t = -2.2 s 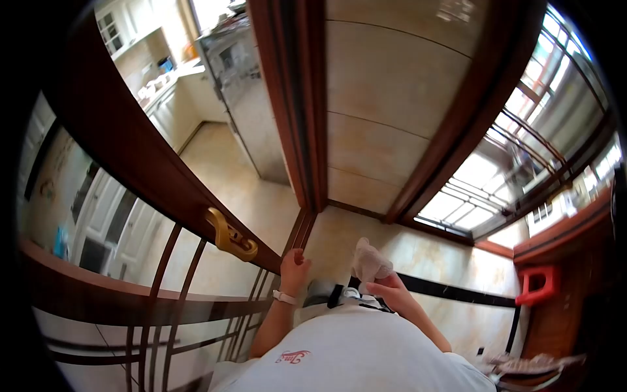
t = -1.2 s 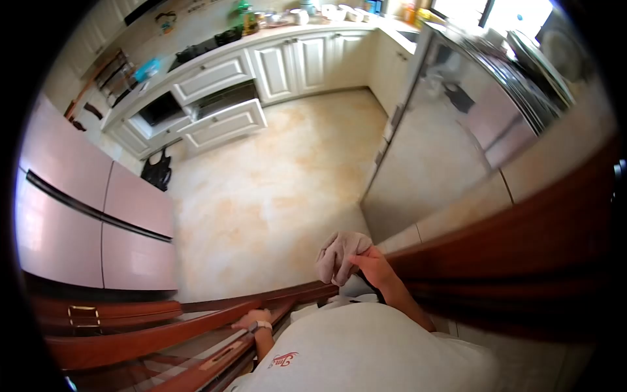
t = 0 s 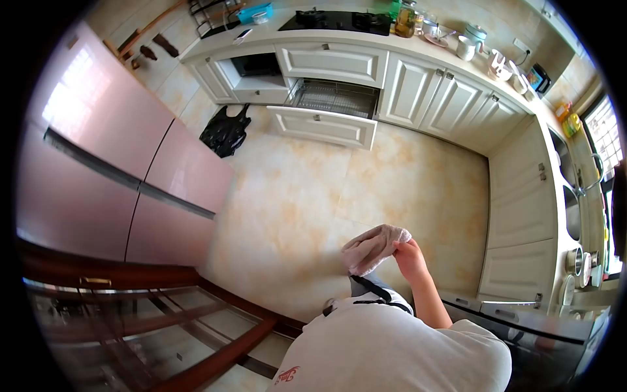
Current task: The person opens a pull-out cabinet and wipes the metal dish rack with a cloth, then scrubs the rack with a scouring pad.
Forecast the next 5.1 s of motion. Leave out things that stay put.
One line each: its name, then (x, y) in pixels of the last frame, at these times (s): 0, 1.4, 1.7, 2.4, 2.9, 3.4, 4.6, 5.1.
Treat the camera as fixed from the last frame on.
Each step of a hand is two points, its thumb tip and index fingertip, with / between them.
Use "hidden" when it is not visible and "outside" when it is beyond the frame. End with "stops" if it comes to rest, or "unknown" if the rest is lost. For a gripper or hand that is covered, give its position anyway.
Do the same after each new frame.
pink cloth: (373, 248) (357, 109) (355, 118) (365, 121) (361, 122) (361, 122) (358, 125) (356, 114)
clear plastic bag: hidden hidden hidden hidden hidden (357, 76) (354, 93) (355, 103)
left hand: (279, 339)/(270, 341) (353, 110)/(348, 116) (358, 117)/(351, 122) (364, 123)/(359, 119) (364, 118)/(360, 115) (363, 117)/(360, 116) (369, 118)/(367, 119) (364, 110)/(360, 102)
right hand: (397, 243)/(390, 234) (364, 87)/(363, 90) (355, 93)/(357, 88) (366, 82)/(368, 83) (361, 84)/(363, 84) (361, 88)/(363, 88) (365, 102)/(367, 100) (375, 108)/(373, 106)

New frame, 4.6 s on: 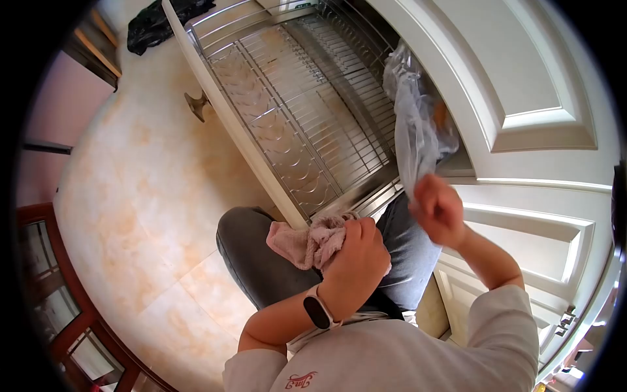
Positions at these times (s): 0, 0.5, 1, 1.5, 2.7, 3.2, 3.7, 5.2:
pink cloth: (312, 242) (326, 246) (396, 251) (426, 222) (341, 189) (354, 180) (356, 179) (408, 140)
clear plastic bag: (416, 122) (371, 197) (394, 189) (56, 153) (190, 355) (221, 320) stops
left hand: (364, 256)/(360, 248) (379, 238)/(400, 205) (403, 232)/(414, 188) (97, 343)/(61, 306) (160, 356)/(156, 361) (367, 266)/(357, 253) (352, 272)/(344, 275) (353, 272)/(347, 272)
right hand: (415, 205)/(430, 212) (404, 349)/(410, 348) (360, 272)/(377, 220) (450, 229)/(431, 198) (336, 217)/(324, 212) (350, 203)/(345, 201) (359, 193)/(356, 191) (413, 150)/(410, 146)

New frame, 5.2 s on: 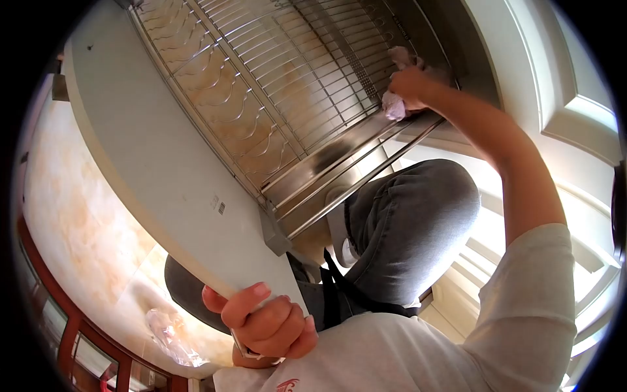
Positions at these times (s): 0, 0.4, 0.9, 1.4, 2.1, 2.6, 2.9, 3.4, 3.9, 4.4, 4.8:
pink cloth: (404, 86) (396, 101) (381, 78) (278, 126) (401, 72) (334, 89) (237, 144) (309, 38) (241, 89) (246, 53) (332, 23)
left hand: (307, 321)/(297, 319) (304, 316)/(300, 317) (309, 325)/(295, 324) (314, 325)/(298, 318) (309, 322)/(301, 317) (312, 324)/(302, 321) (310, 323)/(300, 323) (308, 318)/(296, 321) (316, 321)/(306, 319) (317, 333)/(306, 328) (312, 353)/(297, 336)
right hand: (411, 100)/(406, 95) (385, 113)/(379, 107) (397, 54)/(417, 52) (257, 135)/(258, 90) (400, 63)/(422, 62) (309, 110)/(337, 90) (244, 155)/(220, 130) (315, 34)/(322, 15) (200, 104)/(183, 86) (245, 39)/(241, 35) (326, 8)/outside

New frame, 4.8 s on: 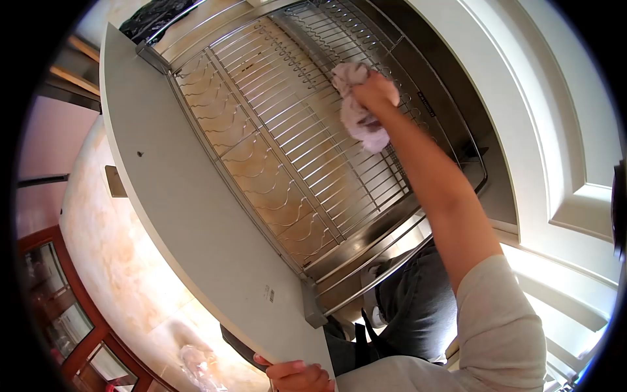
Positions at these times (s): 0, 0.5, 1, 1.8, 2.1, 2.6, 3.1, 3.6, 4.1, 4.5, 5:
pink cloth: (362, 106) (317, 159) (363, 102) (362, 106) (373, 102) (294, 219) (467, 351) outside hidden hidden hidden
left hand: outside/(321, 390) outside/(333, 387) outside/(329, 389) (328, 391)/(320, 383) (333, 386)/(329, 385) (325, 381)/(320, 372) outside unknown
right hand: (356, 90)/(367, 76) (275, 171)/(272, 153) (371, 100)/(369, 84) (385, 106)/(378, 85) (378, 111)/(394, 94) (304, 249)/(298, 221) (486, 351)/(469, 339) unknown

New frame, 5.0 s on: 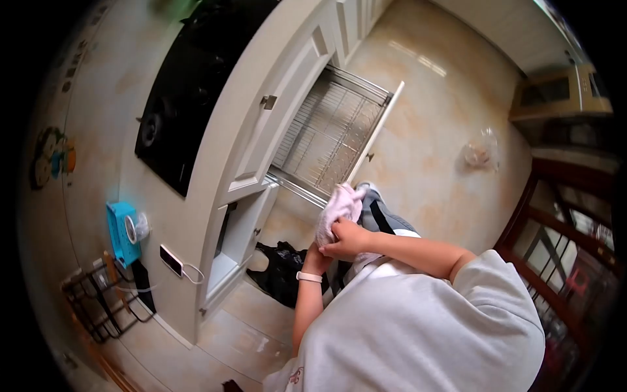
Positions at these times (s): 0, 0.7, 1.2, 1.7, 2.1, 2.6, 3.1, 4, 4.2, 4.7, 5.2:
pink cloth: (339, 211) (287, 188) (302, 164) (304, 161) (311, 161) (312, 161) (303, 157) (302, 156) (309, 157) stops
left hand: (319, 233)/(330, 226) (267, 185)/(275, 179) (303, 160)/(303, 159) (307, 157)/(307, 157) (317, 164)/(316, 164) (316, 163)/(316, 163) (307, 158)/(309, 157) (303, 157)/(305, 156) (312, 160)/(312, 160) stops
right hand: (323, 247)/(335, 234) (332, 194)/(350, 184) (340, 188)/(354, 175) stops

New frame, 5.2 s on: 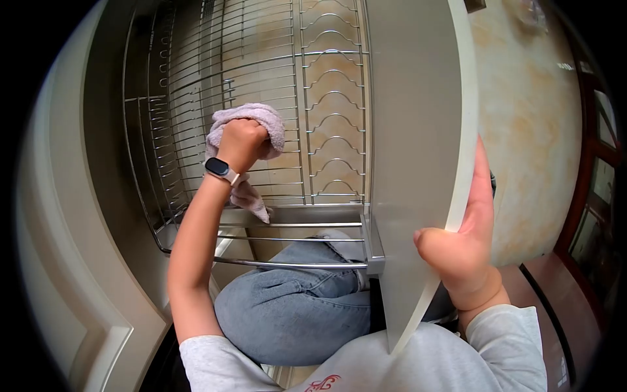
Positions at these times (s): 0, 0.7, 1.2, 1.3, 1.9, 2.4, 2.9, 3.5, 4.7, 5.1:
pink cloth: (246, 139) (217, 154) (231, 146) (231, 145) (226, 149) (243, 140) (242, 146) (250, 139) (239, 149) (244, 151)
left hand: (262, 142)/(262, 141) (210, 154)/(208, 151) (244, 152)/(238, 152) (250, 151)/(244, 150) (236, 154)/(230, 154) (267, 149)/(264, 151) (280, 150)/(274, 151) (285, 148)/(281, 149) (264, 165)/(259, 160) (261, 167)/(253, 164)
right hand: (429, 230)/(444, 109) (429, 229)/(442, 115) (433, 232)/(449, 106) (431, 233)/(448, 105) (438, 228)/(447, 107) (430, 233)/(444, 111) (423, 227)/(452, 119) (429, 230)/(449, 107) (431, 229)/(458, 101) (434, 231)/(455, 106)

